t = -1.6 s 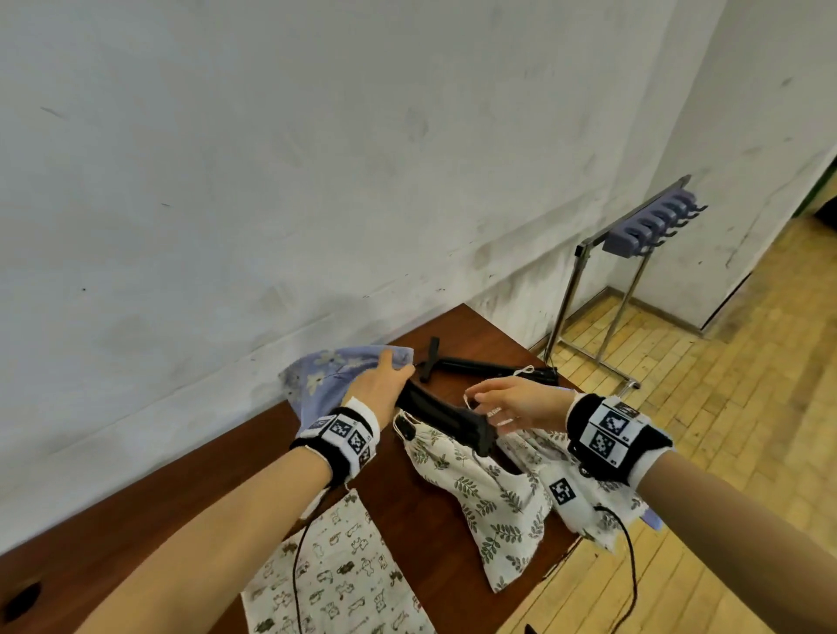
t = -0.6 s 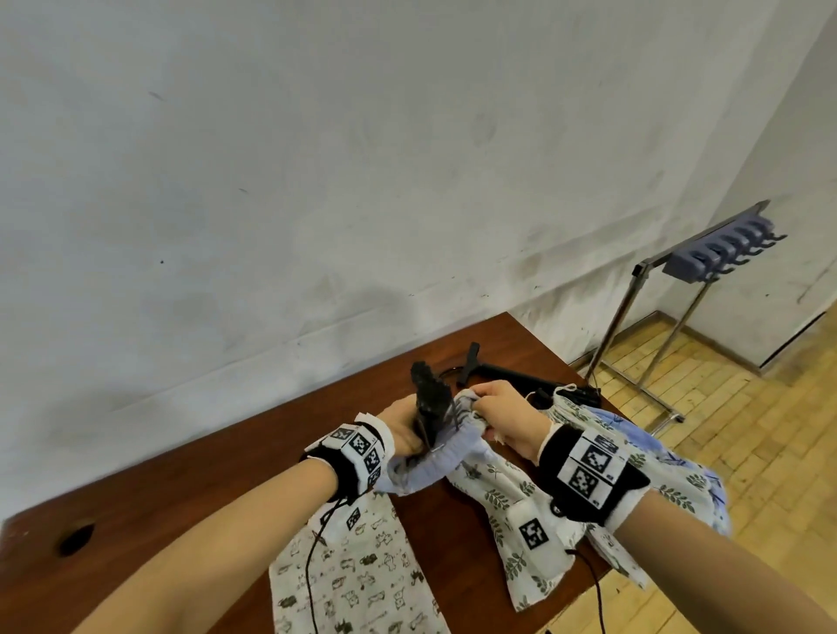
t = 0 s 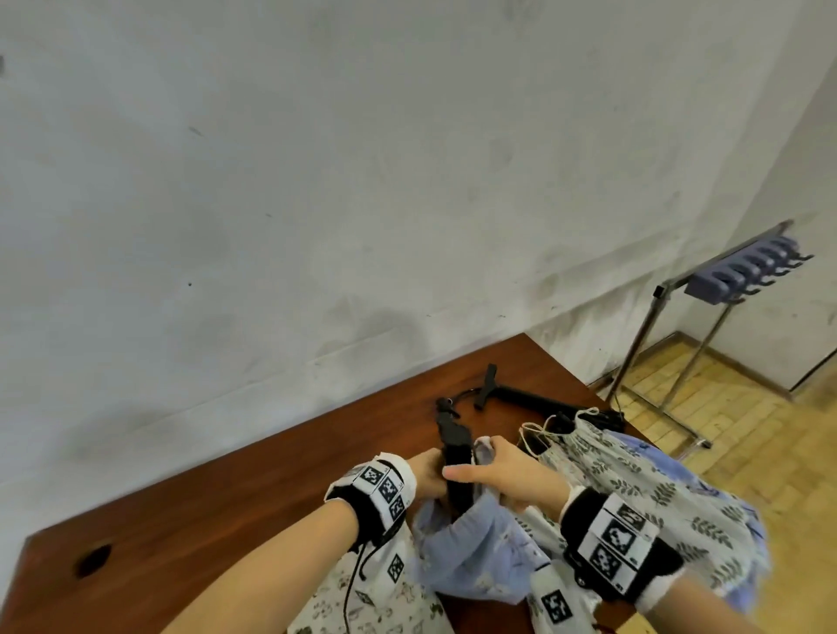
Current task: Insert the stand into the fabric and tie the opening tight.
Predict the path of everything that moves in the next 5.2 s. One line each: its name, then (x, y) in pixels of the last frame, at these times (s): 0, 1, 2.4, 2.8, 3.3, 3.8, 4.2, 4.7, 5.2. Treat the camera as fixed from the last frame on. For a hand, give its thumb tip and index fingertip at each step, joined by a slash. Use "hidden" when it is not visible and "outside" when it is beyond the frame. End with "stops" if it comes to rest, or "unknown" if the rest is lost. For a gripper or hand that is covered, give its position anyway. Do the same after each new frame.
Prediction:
blue floral drawstring bag: (477, 549) (467, 553) (476, 556) (478, 554) (485, 555) (486, 559) (485, 566) (490, 555) (494, 558)
black T-handled stand: (458, 464) (492, 490) (483, 481) (481, 476) (489, 482) (483, 485) (485, 481) (493, 479) (503, 494)
left hand: (446, 488)/(457, 477) (426, 443)/(421, 467) (516, 465)/(507, 413) (512, 458)/(500, 405) (522, 469)/(512, 417) (516, 478)/(507, 441) (508, 469)/(522, 448) (525, 465)/(529, 438) (528, 483)/(533, 459)
right hand: (441, 469)/(470, 460) (489, 495)/(510, 498) (553, 470)/(527, 476) (554, 464)/(541, 455) (542, 479)/(530, 459) (550, 453)/(565, 477) (529, 450)/(527, 462) (523, 438)/(527, 447) (554, 475)/(560, 496)

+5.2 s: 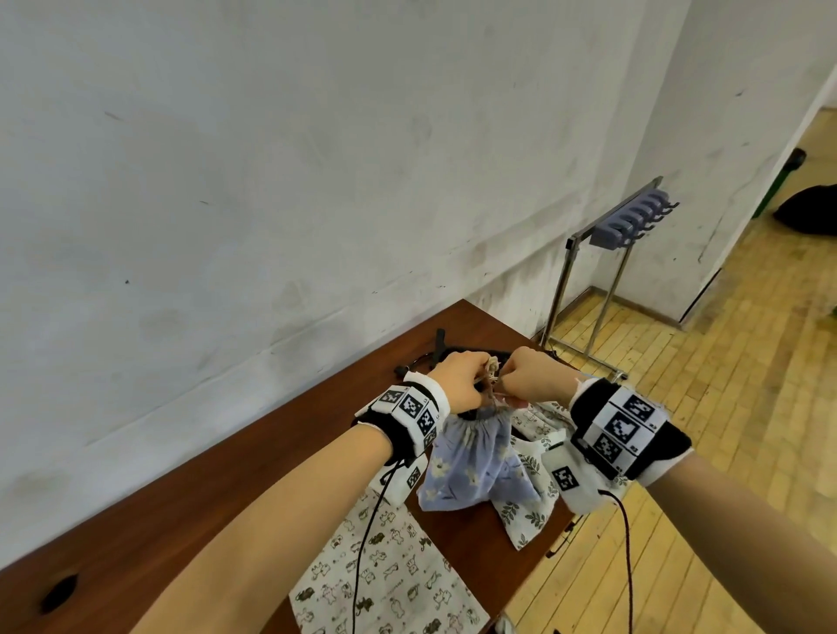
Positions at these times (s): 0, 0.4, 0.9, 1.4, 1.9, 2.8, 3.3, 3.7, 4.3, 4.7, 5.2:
blue floral drawstring bag: (468, 464) (474, 459) (468, 461) (458, 452) (456, 450) (464, 455) (448, 464) (445, 484) (451, 502) (450, 470) (450, 470)
black T-handled stand: (468, 413) (464, 408) (459, 401) (451, 398) (444, 395) (487, 360) (421, 364) (404, 404) (387, 443) stops
cream animal-print drawstring bag: (386, 578) (386, 578) (386, 578) (386, 578) (386, 578) (386, 578) (386, 578) (386, 578) (386, 578) (377, 575) (349, 428)
left hand: (486, 401)/(488, 382) (470, 402)/(492, 378) (474, 393)/(480, 374) (472, 401)/(473, 376) (476, 385)/(475, 366) (476, 317)/(484, 307) (377, 334)/(380, 328) (354, 393)/(357, 385) unknown
right hand: (506, 387)/(513, 399) (495, 352)/(514, 358) (483, 337)/(461, 341) (494, 318)/(479, 348) (505, 316)/(476, 337) (450, 438)/(443, 407) (440, 475)/(437, 447) (449, 485)/(442, 475) (439, 487)/(444, 489) (454, 384)/(448, 384) (499, 322)/(490, 319)

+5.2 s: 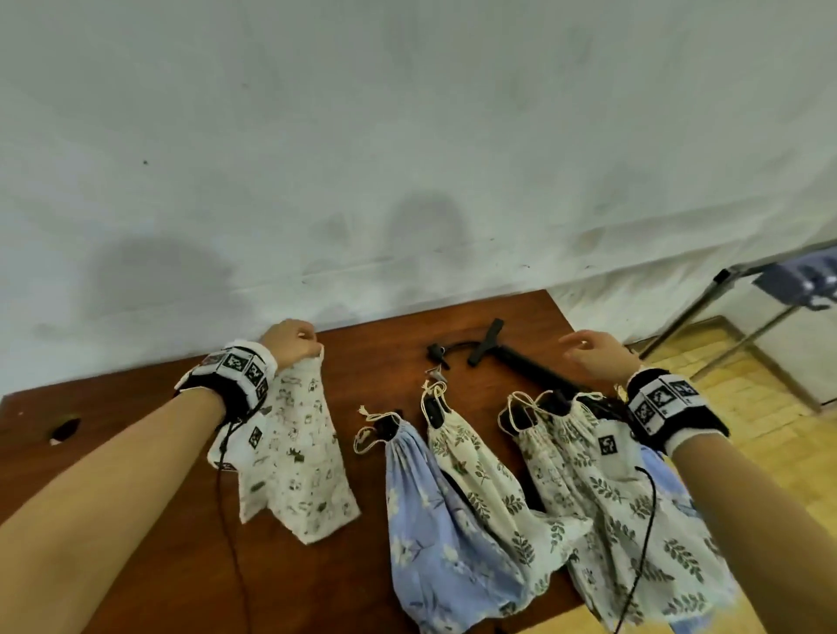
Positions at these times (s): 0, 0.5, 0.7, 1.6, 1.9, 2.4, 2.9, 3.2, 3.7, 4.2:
cream animal-print drawstring bag: (294, 451) (455, 305) (457, 293) (501, 315) (556, 350) (547, 425) (484, 497) (431, 577) (402, 551) (386, 592)
black T-handled stand: (539, 375) (539, 375) (515, 356) (581, 320) (591, 307) (608, 384) (586, 438) (573, 484) (561, 525) (546, 551)
left hand: (317, 352)/(311, 353) (404, 300)/(405, 298) (410, 297)/(411, 295) (485, 278)/(494, 242) (543, 267)/(515, 283) (575, 327)/(558, 347) (554, 360)/(559, 385) (523, 404)/(516, 409) (471, 407)/(510, 396) (421, 426)/(450, 427)
right hand: (569, 357)/(559, 347) (526, 352)/(525, 335) (518, 369)/(516, 348) (552, 315)/(543, 293) (559, 319)/(587, 301) (564, 356)/(577, 320) (541, 364)/(574, 325) (528, 391)/(550, 358) (517, 484)/(516, 439) (497, 500)/(499, 470)

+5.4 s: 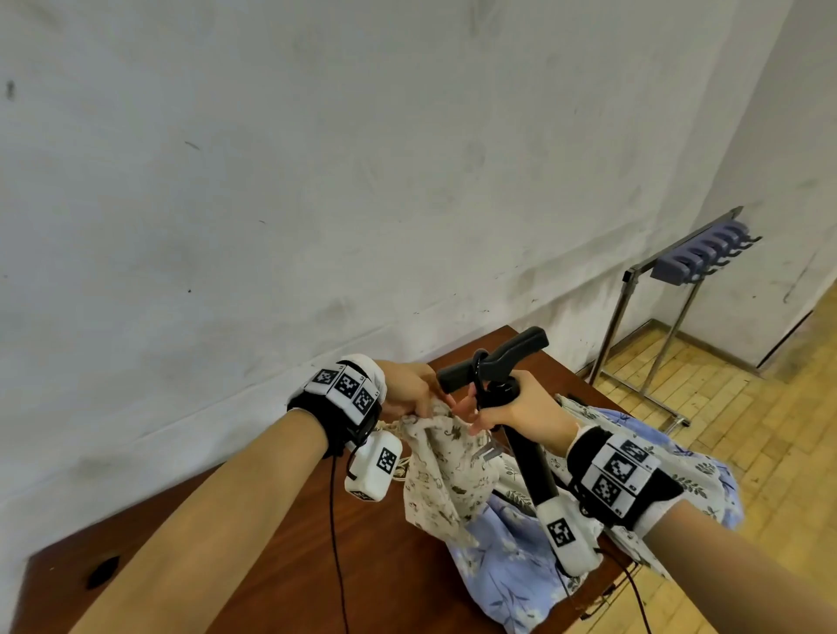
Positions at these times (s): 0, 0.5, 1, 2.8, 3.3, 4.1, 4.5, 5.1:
cream animal-print drawstring bag: (447, 473) (450, 402) (450, 420) (517, 360) (429, 384) (412, 405) (409, 480) (412, 478)
black T-handled stand: (519, 442) (522, 487) (529, 508) (455, 475) (429, 466) (401, 449) (414, 438) (434, 391)
left hand: (423, 420)/(445, 416) (434, 355)/(458, 375) (463, 378)/(450, 385) (510, 412)/(477, 384) (434, 400)/(437, 411) (404, 406)/(425, 430) (423, 433)/(437, 433) (435, 435)/(414, 433)
right hand: (472, 426)/(469, 405) (471, 475)/(459, 455) (467, 505)/(457, 498) (490, 372)/(482, 363) (473, 406)/(482, 373) (453, 430)/(433, 390) (409, 471)/(399, 424) (405, 396)/(433, 424)

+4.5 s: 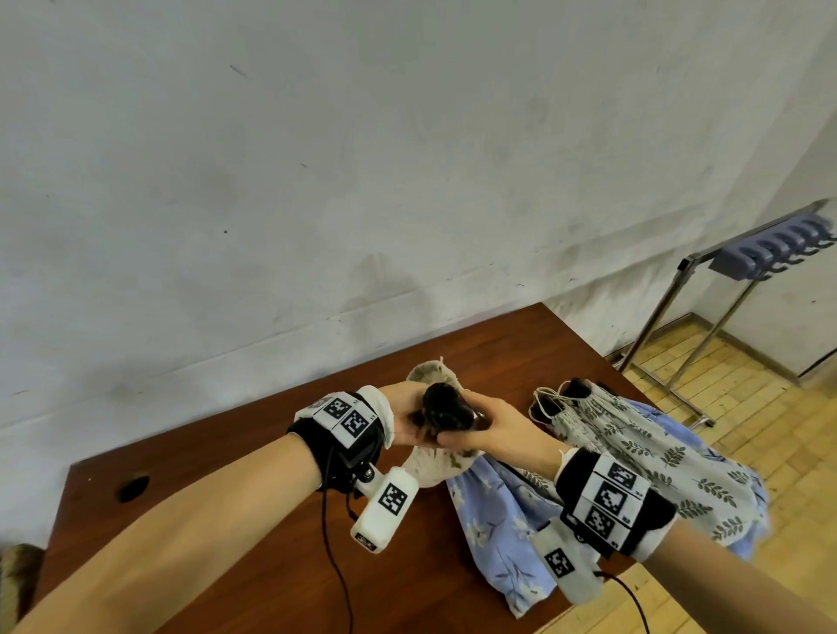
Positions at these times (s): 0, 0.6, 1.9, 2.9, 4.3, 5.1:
cream animal-print drawstring bag: (435, 451) (438, 449) (399, 455) (375, 472) (370, 466) (375, 463)
black T-handled stand: (445, 410) (469, 365) (412, 393) (384, 422) (388, 398) (385, 404)
left hand: (453, 406)/(468, 408) (465, 410)/(444, 404) (410, 414)/(388, 402) (401, 373)/(379, 415) (372, 403)/(357, 409) (368, 355)/(365, 368)
right hand: (437, 444)/(430, 395) (439, 367)/(465, 398) (459, 396)/(460, 382) (423, 404)/(413, 399) (383, 368)/(372, 357) (377, 376)/(385, 385)

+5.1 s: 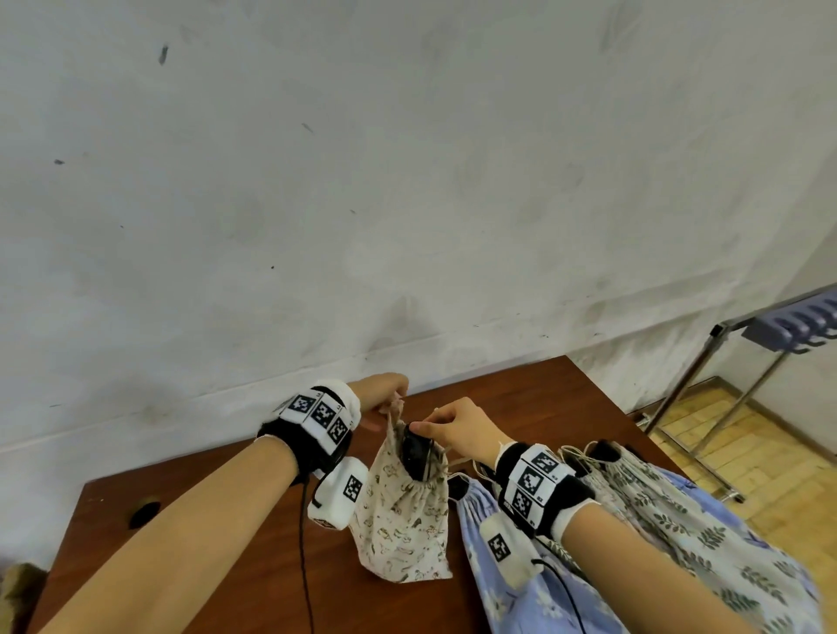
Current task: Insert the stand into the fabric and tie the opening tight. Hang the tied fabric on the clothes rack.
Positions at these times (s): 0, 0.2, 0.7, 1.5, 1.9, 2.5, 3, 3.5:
cream animal-print drawstring bag: (403, 516) (402, 512) (407, 566) (428, 470) (455, 464) (512, 431) (530, 432) (596, 489)
black T-handled stand: (416, 454) (416, 453) (434, 466) (448, 442) (462, 419) (520, 421) (537, 392) (645, 421)
left hand: (402, 401)/(400, 414) (407, 390)/(395, 402) (444, 398)/(443, 406) (468, 382)/(467, 390) (472, 360)/(483, 358) (500, 402)/(525, 394) (531, 359)/(544, 356) (643, 369)/(645, 370)
right hand: (410, 424)/(416, 433) (411, 424)/(418, 434) (424, 432)/(442, 447) (466, 419)/(438, 399) (467, 385)/(460, 350) (524, 365)/(511, 309) (560, 357)/(549, 325) (652, 361)/(682, 391)

